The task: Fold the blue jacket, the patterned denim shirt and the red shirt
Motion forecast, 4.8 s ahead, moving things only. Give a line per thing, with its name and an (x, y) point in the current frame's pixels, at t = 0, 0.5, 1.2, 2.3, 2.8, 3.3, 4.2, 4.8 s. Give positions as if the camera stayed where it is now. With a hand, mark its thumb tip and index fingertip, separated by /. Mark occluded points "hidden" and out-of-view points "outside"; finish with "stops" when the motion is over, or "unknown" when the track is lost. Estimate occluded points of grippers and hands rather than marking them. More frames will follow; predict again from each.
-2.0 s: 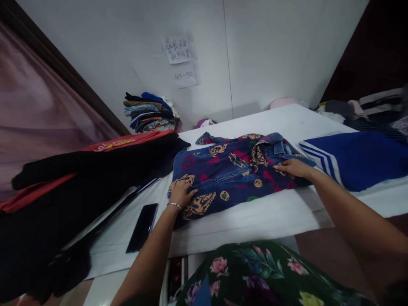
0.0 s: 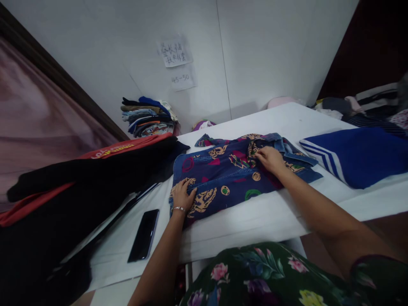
left hand: (194, 188)/(190, 181) (193, 189)/(189, 181) (213, 198)/(209, 187) (210, 184)/(208, 183) (207, 185)/(209, 180) (208, 195)/(203, 186) (203, 193)/(201, 186) (203, 193)/(201, 186)
right hand: (256, 155)/(257, 155) (250, 159)/(251, 161) (254, 169)/(251, 163) (297, 168)/(295, 166) (292, 165)/(288, 165) (269, 180)/(263, 178) (248, 172)/(246, 174) (249, 166)/(249, 169)

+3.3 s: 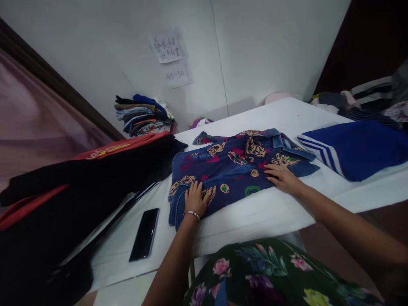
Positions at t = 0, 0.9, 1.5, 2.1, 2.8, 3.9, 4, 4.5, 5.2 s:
left hand: (208, 192)/(202, 183) (203, 190)/(201, 183) (203, 190)/(201, 184) (205, 191)/(202, 183) (179, 208)/(176, 211) (231, 205)/(228, 202) (230, 204)/(228, 202) (228, 202)/(229, 205) (173, 241)/(175, 245)
right hand: (268, 176)/(262, 173) (247, 168)/(245, 170) (248, 162)/(248, 165) (237, 185)/(231, 176) stops

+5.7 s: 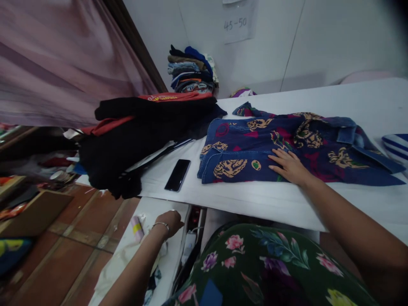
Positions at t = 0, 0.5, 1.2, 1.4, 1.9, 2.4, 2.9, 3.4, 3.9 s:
patterned denim shirt: (280, 149) (280, 149) (278, 149) (276, 147) (276, 147) (276, 147) (275, 144) (274, 144) (279, 138)
left hand: (182, 225)/(180, 225) (207, 178)/(206, 175) (206, 167)/(205, 168) (230, 164)/(227, 155) (235, 164)/(229, 152) (235, 164)/(229, 152) (234, 165)/(229, 153) (235, 165)/(230, 153) (239, 163)/(236, 152)
right hand: (270, 166)/(267, 157) (269, 167)/(266, 158) (269, 167)/(266, 158) (268, 166)/(265, 157) (303, 162)/(304, 150) (319, 164)/(324, 154) (342, 127)/(338, 118) (348, 113)/(344, 112) (337, 100)/(337, 96)

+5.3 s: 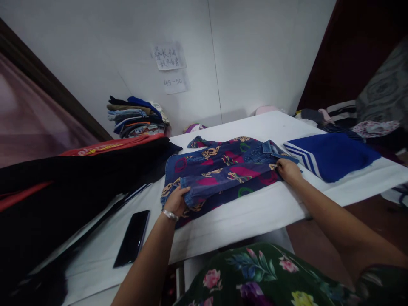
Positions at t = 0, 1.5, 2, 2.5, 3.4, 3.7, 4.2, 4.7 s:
left hand: (193, 186)/(194, 181) (236, 166)/(234, 167) (244, 171)/(241, 163) (247, 179)/(240, 167) (204, 201)/(195, 192) (185, 203)/(181, 199) (195, 199)/(190, 191) (192, 195)/(188, 183)
right hand: (278, 166)/(275, 166) (259, 178)/(257, 168) (258, 177)/(257, 168) (259, 177)/(257, 166) (275, 173)/(272, 165) (250, 182)/(244, 170) (243, 186)/(238, 176) (242, 187)/(236, 177)

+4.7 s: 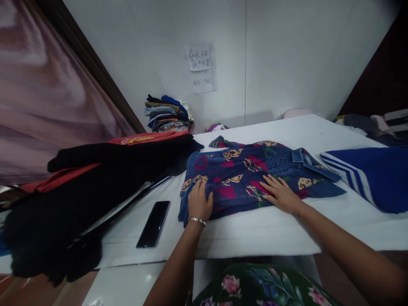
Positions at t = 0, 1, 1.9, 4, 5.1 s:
left hand: (210, 194)/(207, 181) (211, 183)/(208, 180) (190, 169)/(186, 170) unknown
right hand: (263, 195)/(258, 183) (258, 192)/(254, 181) (257, 192)/(254, 180) (261, 167)/(259, 161) (261, 168)/(259, 162)

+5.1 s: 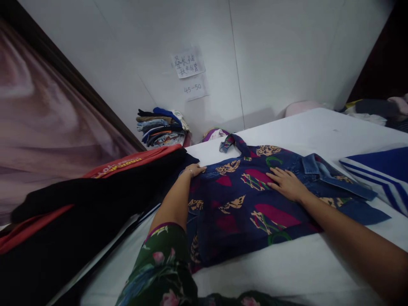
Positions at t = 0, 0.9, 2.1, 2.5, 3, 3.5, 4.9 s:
left hand: (205, 167)/(200, 171) (185, 170)/(182, 169) (217, 181)/(212, 172) unknown

